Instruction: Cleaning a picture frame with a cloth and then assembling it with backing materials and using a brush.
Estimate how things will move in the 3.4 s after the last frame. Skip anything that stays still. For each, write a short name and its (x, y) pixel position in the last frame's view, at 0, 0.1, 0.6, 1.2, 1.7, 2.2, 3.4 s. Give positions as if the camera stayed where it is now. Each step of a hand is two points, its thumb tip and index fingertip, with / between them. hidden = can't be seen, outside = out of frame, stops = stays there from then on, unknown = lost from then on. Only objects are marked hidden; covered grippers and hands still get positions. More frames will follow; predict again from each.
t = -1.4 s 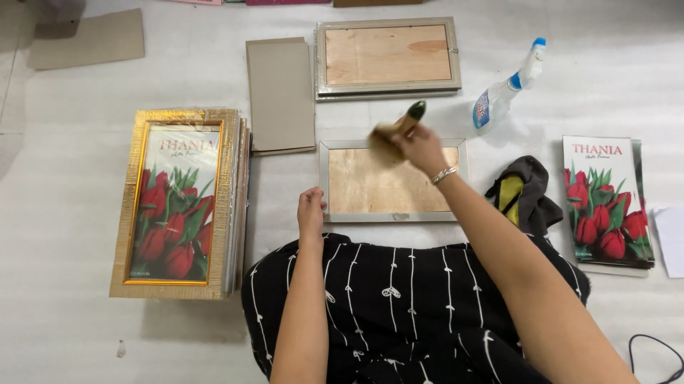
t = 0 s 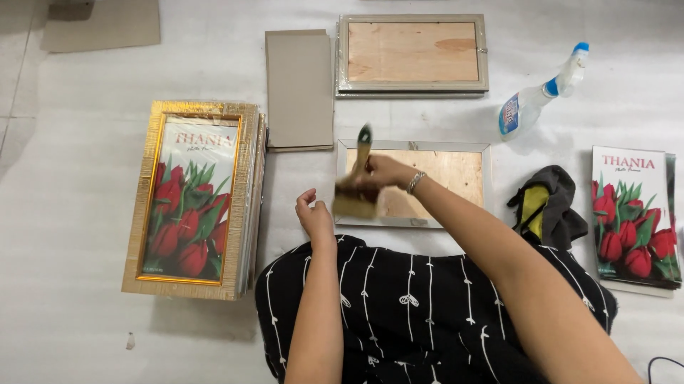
wide paintbrush with green-tipped wooden handle: (358, 179) (364, 141) (432, 144) (373, 173) (520, 186) (361, 199) (520, 176)
left hand: (319, 205)/(315, 192) (322, 207)/(316, 193) (322, 201)/(321, 194) (324, 198)/(324, 193) (325, 199)/(325, 193) (313, 193)/(318, 192) (332, 198)/(322, 192)
right hand: (355, 185)/(361, 179) (357, 143)/(367, 138) (425, 145)/(437, 136) (370, 172)/(381, 161) (512, 181)/(528, 174) (355, 200)/(364, 186) (513, 188)/(509, 178)

